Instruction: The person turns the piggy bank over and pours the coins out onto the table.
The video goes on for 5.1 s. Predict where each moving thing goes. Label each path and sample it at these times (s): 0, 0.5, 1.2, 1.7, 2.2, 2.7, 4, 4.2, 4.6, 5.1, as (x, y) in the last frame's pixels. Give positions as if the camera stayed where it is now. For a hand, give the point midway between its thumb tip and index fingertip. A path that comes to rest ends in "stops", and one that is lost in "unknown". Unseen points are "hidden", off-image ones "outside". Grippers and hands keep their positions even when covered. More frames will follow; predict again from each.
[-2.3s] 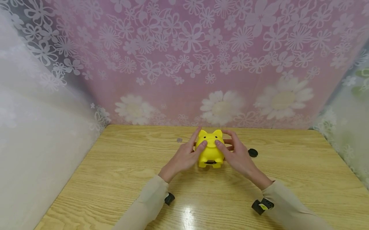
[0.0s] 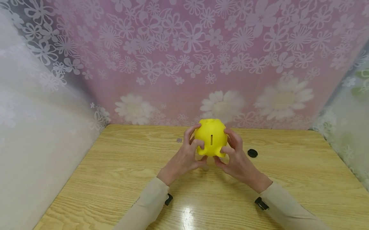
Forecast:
yellow piggy bank: (211, 138) (211, 138) (210, 137) (210, 139) (211, 142) (210, 147) (209, 156) (209, 156) (209, 156) (209, 149)
left hand: (208, 152) (208, 152) (207, 152) (208, 150) (209, 143) (208, 137) (206, 139) stops
right hand: (222, 153) (222, 153) (221, 152) (221, 150) (223, 144) (222, 139) (220, 141) stops

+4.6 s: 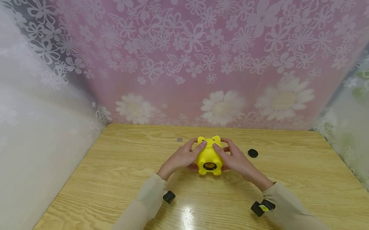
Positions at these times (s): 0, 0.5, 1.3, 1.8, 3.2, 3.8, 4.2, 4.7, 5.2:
yellow piggy bank: (209, 155) (210, 149) (208, 142) (209, 135) (209, 141) (209, 148) (209, 150) (210, 153) (210, 158)
left hand: (206, 140) (208, 140) (206, 148) (206, 149) (206, 149) (207, 143) stops
right hand: (219, 142) (220, 142) (219, 150) (220, 149) (219, 148) (218, 142) stops

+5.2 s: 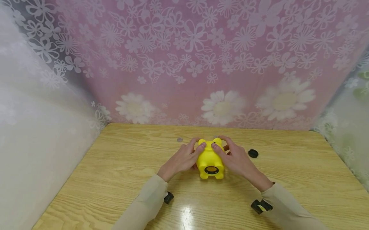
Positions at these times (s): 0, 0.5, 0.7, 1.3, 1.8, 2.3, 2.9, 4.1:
yellow piggy bank: (210, 158) (211, 156) (210, 153) (209, 150) (209, 143) (209, 134) stops

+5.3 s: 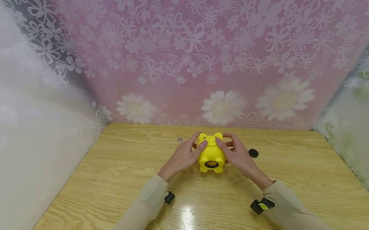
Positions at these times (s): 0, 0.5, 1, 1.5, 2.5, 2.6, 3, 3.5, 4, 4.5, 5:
yellow piggy bank: (211, 153) (210, 154) (210, 147) (208, 144) (211, 135) (210, 136) (211, 136) (210, 137) (210, 142) (211, 147) (211, 148)
left hand: (208, 137) (207, 138) (207, 139) (206, 145) (207, 148) (206, 148) (206, 148) (206, 149) (208, 147) (208, 142) (208, 142)
right hand: (222, 137) (220, 139) (221, 139) (217, 145) (219, 148) (220, 149) (221, 149) (220, 150) (222, 146) (221, 144) (221, 143)

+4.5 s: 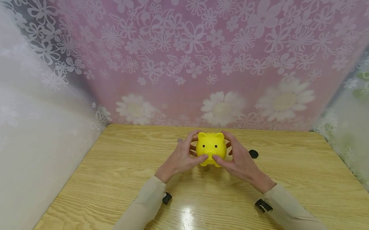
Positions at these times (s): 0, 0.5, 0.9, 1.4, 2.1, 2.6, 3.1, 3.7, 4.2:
yellow piggy bank: (211, 148) (210, 148) (212, 148) (216, 151) (229, 152) (239, 151) (245, 150) (250, 144) (253, 143)
left hand: (208, 143) (208, 143) (210, 145) (214, 153) (207, 154) (193, 156) (187, 156) (182, 157) unknown
right hand: (221, 145) (221, 144) (219, 147) (221, 153) (233, 154) (243, 154) (249, 153) (256, 146) (259, 146)

